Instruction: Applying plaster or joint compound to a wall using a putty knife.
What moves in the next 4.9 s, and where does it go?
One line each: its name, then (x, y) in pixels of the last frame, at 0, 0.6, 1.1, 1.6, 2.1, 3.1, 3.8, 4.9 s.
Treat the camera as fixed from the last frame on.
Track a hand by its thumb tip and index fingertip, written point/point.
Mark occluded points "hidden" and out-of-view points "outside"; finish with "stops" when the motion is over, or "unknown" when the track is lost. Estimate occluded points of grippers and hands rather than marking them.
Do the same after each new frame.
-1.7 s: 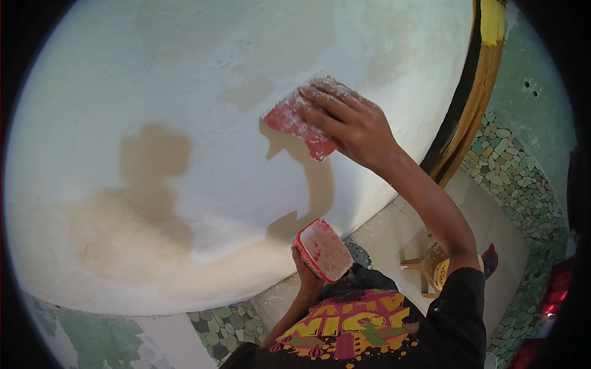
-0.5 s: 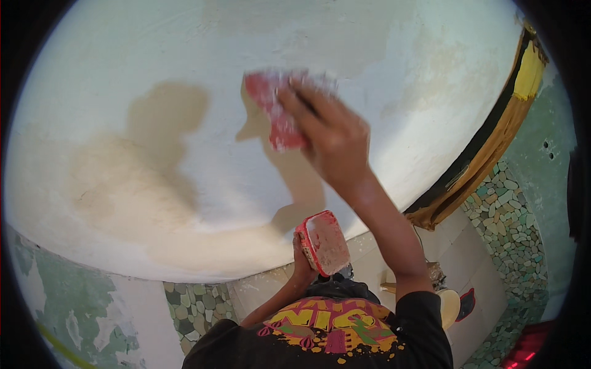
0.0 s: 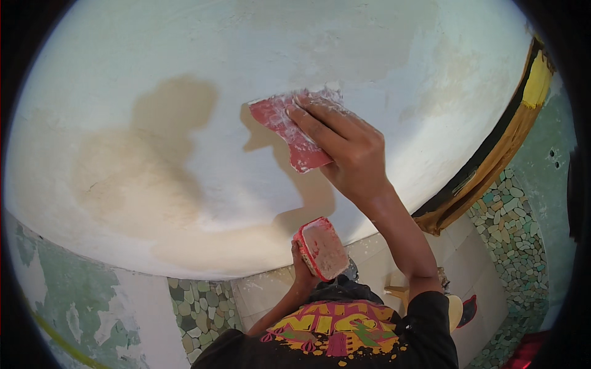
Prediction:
red plastic putty scraper: (297, 124) (319, 52) (402, 64) (282, 63) (289, 98) (282, 48) (236, 146) (283, 73)
red rectangular plaster tub: (322, 249) (323, 249) (318, 253) (323, 250) (322, 251) (293, 257) (296, 251) (293, 248)
left hand: (292, 241)/(316, 230) (294, 238)/(317, 228) (290, 240)/(312, 235) (294, 238)/(318, 230) (289, 238)/(312, 230) (263, 255)/(282, 240) (268, 240)/(291, 232) (264, 240)/(284, 229)
right hand: (306, 137)/(295, 106) (311, 76)/(316, 52) (398, 63)/(403, 62) (305, 74)/(289, 44) (318, 112)/(295, 86) (303, 64)/(286, 38) (260, 161)/(245, 146) (326, 91)/(278, 54)

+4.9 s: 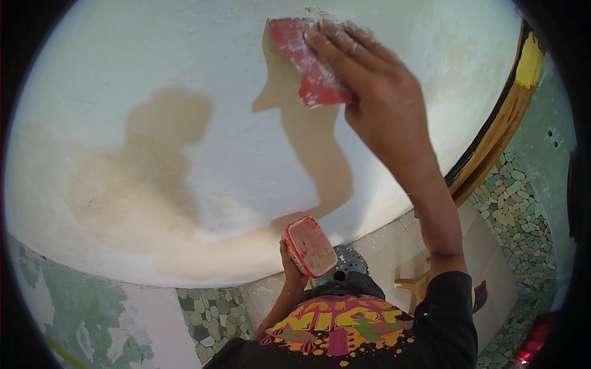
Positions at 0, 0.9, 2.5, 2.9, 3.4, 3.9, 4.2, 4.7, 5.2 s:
red plastic putty scraper: (312, 57) (325, 37) (369, 43) (294, 114) (310, 77) (336, 35) (304, 97) (292, 119) (282, 78)
right hand: (353, 76)/(310, 37) (359, 62)/(328, 21) (374, 54)/(365, 29) (329, 127)/(291, 95) (327, 91)/(292, 65) (363, 60)/(323, 17) (329, 108)/(299, 86) (307, 131)/(281, 110) (293, 94)/(273, 69)

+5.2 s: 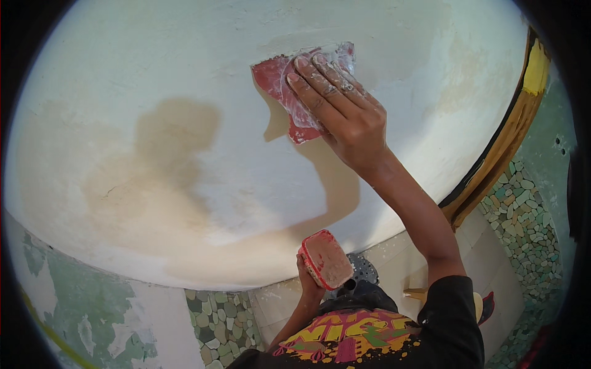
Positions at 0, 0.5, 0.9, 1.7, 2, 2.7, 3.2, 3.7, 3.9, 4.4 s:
red plastic putty scraper: (301, 87) (307, 125) (316, 73) (278, 60) (316, 135) (308, 141) (274, 66) (299, 67) (308, 94) (313, 117)
right hand: (312, 103)/(292, 77) (331, 138)/(307, 115) (351, 90)/(320, 69) (313, 78)/(276, 59) (335, 138)/(312, 123) (326, 156)/(306, 130) (308, 80)/(264, 56) (331, 67)/(298, 61) (337, 96)/(303, 90) (341, 123)/(317, 105)

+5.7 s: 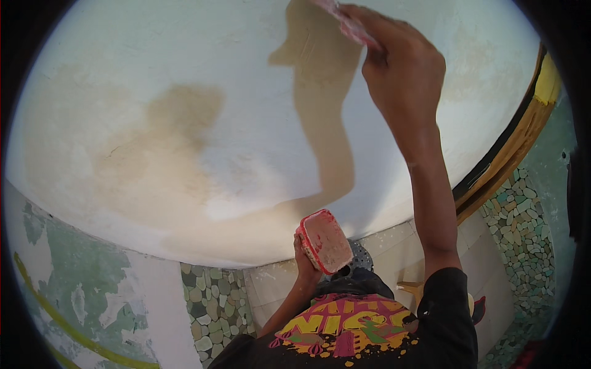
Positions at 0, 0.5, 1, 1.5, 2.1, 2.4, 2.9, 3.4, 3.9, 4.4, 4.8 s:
red plastic putty scraper: (347, 22) (307, 150) (340, 220) (351, 223) (358, 235) (370, 237) (369, 237) (250, 73) (280, 59) (272, 50) (276, 98)
red rectangular plaster tub: (325, 242) (325, 240) (326, 235) (339, 226) (356, 228) (359, 233) (358, 233) (359, 227) (349, 229) (342, 227) (340, 228)
left hand: (295, 234)/(314, 222) (294, 233)/(315, 220) (291, 232)/(310, 218) (321, 227)/(328, 217) (362, 225)/(373, 206) (369, 256)/(376, 237) (358, 243)/(375, 231) (233, 102)/(262, 43) (261, 100)/(286, 42) (256, 93)/(284, 30) (266, 130)/(283, 78)
right hand: (369, 41)/(346, 13) (328, 165)/(308, 141) (349, 226)/(348, 215) (359, 213)/(343, 212) (367, 208)/(349, 212) (364, 212)/(348, 220) (363, 213)/(347, 222) (367, 207)/(352, 214) (355, 210)/(339, 219) (350, 208)/(336, 216) (347, 210)/(333, 218)

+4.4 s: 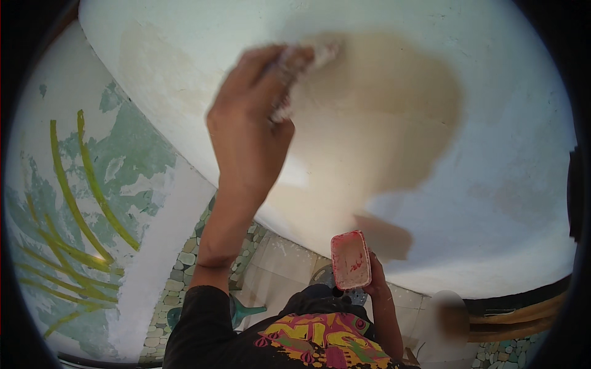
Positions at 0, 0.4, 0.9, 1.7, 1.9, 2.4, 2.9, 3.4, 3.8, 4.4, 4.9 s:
red plastic putty scraper: (297, 70) (303, 114) (308, 115) (268, 18) (324, 37) (288, 33) (312, 134) (293, 120) (297, 146) (299, 142) (292, 116)
left hand: (275, 104)/(309, 52) (283, 137)/(315, 98) (279, 137)/(324, 101) (269, 22)/outside (293, 65)/(334, 17) (275, 67)/(303, 10) (309, 153)/(340, 118) (299, 142)/(311, 105) (295, 167)/(313, 136) (287, 160)/(313, 128) (268, 129)/(296, 94)
right hand: (370, 250)/(354, 247) (366, 249)/(350, 247) (368, 248)/(349, 246) (369, 250)/(352, 247) (372, 250)/(356, 246) (374, 249)/(359, 245) (374, 250)/(357, 246) (378, 251)/(363, 247) (381, 252)/(367, 247) unknown

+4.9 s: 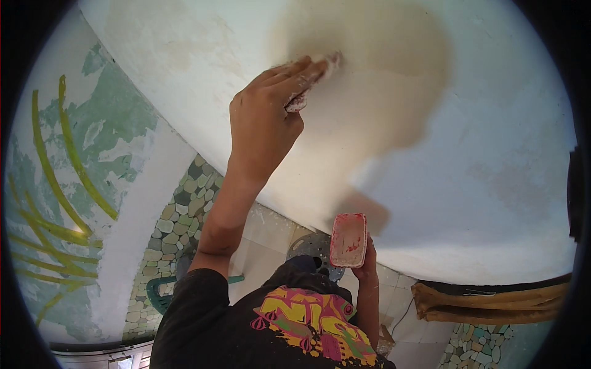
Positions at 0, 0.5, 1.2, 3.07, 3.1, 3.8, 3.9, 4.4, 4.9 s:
red plastic putty scraper: (307, 81) (327, 96) (308, 73) (334, 97) (332, 100) (328, 70) (328, 79) (322, 85) (340, 135)
red rectangular plaster tub: (348, 240) (346, 241) (351, 242) (354, 242) (354, 241) (351, 243) (353, 242) (357, 243) (360, 242)
left hand: (277, 92)/(316, 58) (301, 108)/(338, 82) (284, 98)/(324, 56) (308, 118)/(348, 76) (309, 121)/(349, 80) (320, 96)/(345, 55) (321, 106)/(346, 64) (317, 112)/(344, 67) (314, 146)/(354, 112)
right hand: (368, 234)/(353, 228) (367, 234)/(353, 227) (373, 237)/(359, 229) (373, 237)/(358, 229) (373, 236)/(358, 228) (371, 238)/(356, 230) (373, 237)/(358, 230) (377, 238)/(362, 230) (378, 238)/(365, 230)

